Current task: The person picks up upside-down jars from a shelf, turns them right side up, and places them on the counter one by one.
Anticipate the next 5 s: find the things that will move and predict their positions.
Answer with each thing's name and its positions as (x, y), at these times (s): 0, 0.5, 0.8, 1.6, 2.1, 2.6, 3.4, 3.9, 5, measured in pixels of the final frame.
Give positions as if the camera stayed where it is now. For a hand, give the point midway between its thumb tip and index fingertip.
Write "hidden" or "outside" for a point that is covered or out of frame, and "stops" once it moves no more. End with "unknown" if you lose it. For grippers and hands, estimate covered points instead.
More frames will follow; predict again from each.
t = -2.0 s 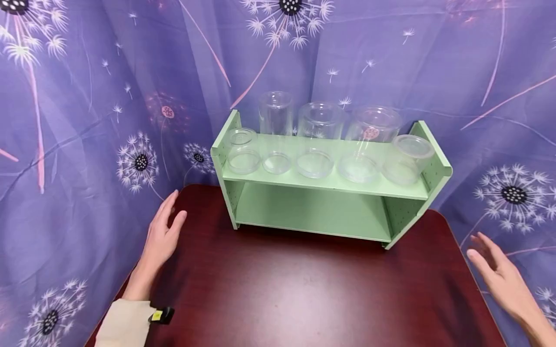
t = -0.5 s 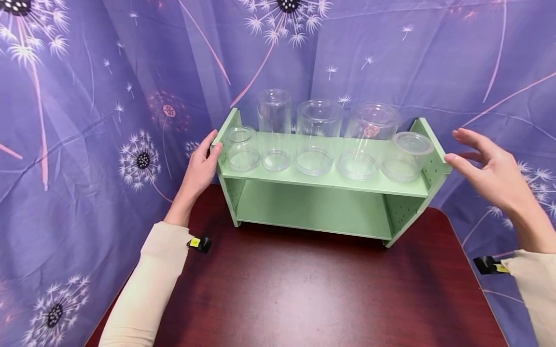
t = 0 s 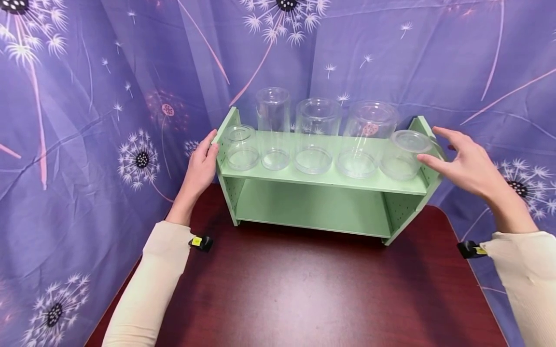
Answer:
small frosted plastic jar: (405, 155) (405, 155) (404, 155) (407, 154) (421, 149) (443, 155) (434, 206) (403, 233) (344, 264)
right hand: (431, 141) (417, 142) (414, 143) (416, 142) (432, 137) (457, 148) (454, 202) (422, 232) (361, 261)

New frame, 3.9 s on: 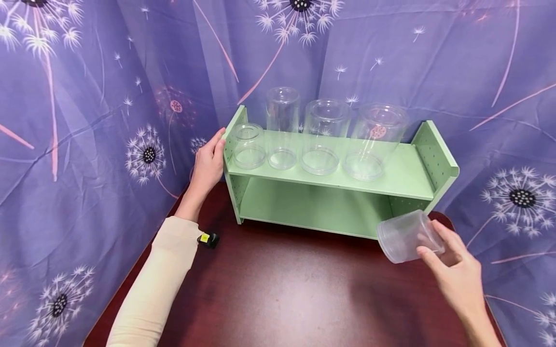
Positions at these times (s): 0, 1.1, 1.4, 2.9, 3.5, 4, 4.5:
small frosted plastic jar: (410, 236) (348, 266) (343, 269) (326, 271) (323, 271) (318, 269) (302, 268)
left hand: (227, 133) (226, 132) (212, 153) (307, 271) (316, 276) (308, 267) (293, 263)
right hand: (429, 235) (366, 263) (358, 266) (344, 268) (340, 270) (336, 270) (370, 249)

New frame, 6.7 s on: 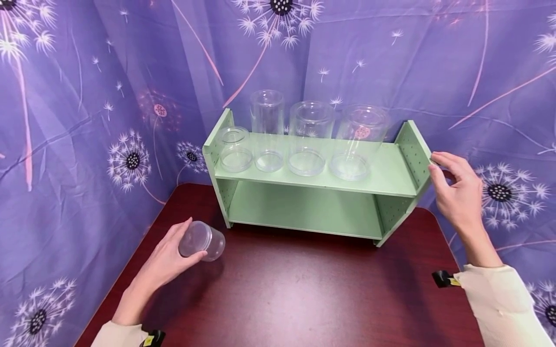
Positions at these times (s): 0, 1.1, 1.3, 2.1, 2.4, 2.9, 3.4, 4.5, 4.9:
small frosted plastic jar: (202, 242) (213, 249) stops
left hand: (201, 235) (213, 242) (216, 243) (220, 244) (215, 237) (212, 217) (204, 178) (234, 130) (238, 133)

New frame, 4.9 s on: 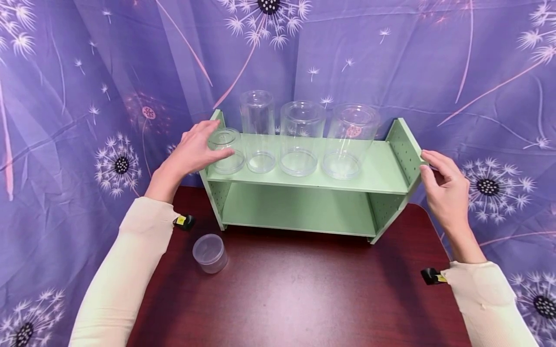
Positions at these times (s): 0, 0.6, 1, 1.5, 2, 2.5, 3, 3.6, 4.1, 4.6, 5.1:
small clear plastic jar: (226, 151) (226, 151) (226, 151) (224, 153) (220, 161) (223, 182) (234, 206) (239, 222) (252, 239) (267, 253) (279, 260)
left hand: (229, 134) (232, 138) (233, 139) (228, 141) (224, 150) (228, 173) (239, 198) (244, 215) (257, 233) (268, 245) (275, 252)
right hand: (426, 159) (426, 159) (426, 159) (425, 159) (426, 158) (426, 159) (428, 159) (424, 190) (368, 233) (331, 255) (317, 263)

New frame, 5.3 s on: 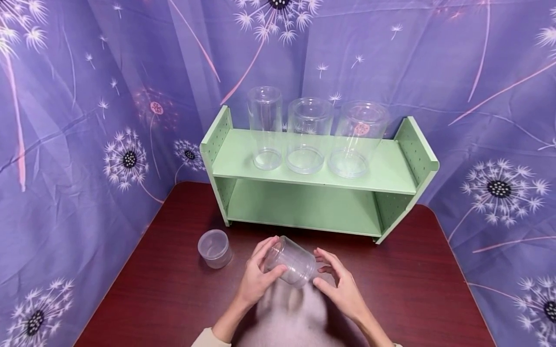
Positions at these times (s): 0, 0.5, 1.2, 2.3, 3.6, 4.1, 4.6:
small clear plastic jar: (292, 261) (299, 264) (303, 267) (331, 258) (352, 262) (358, 264) (372, 264)
left hand: (284, 252) (289, 255) (292, 259) (254, 220) (195, 156) (207, 139) (213, 137)
right hand: (318, 264) (313, 268) (315, 269) (341, 257) (363, 258) (368, 260) (384, 261)

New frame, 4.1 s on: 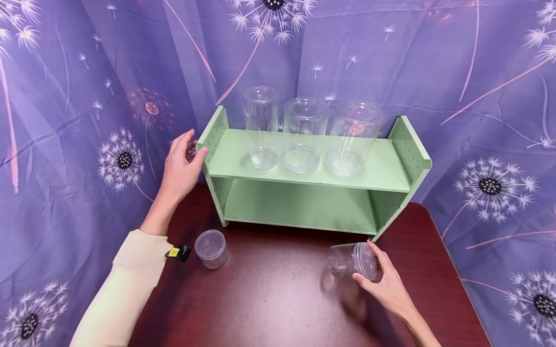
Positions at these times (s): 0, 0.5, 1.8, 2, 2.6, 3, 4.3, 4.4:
small clear plastic jar: (354, 261) (368, 261) (416, 257) (412, 260) (399, 268) (397, 271) stops
right hand: (364, 257) (380, 259) (426, 252) (420, 256) (407, 266) (405, 269) (411, 255) (417, 247)

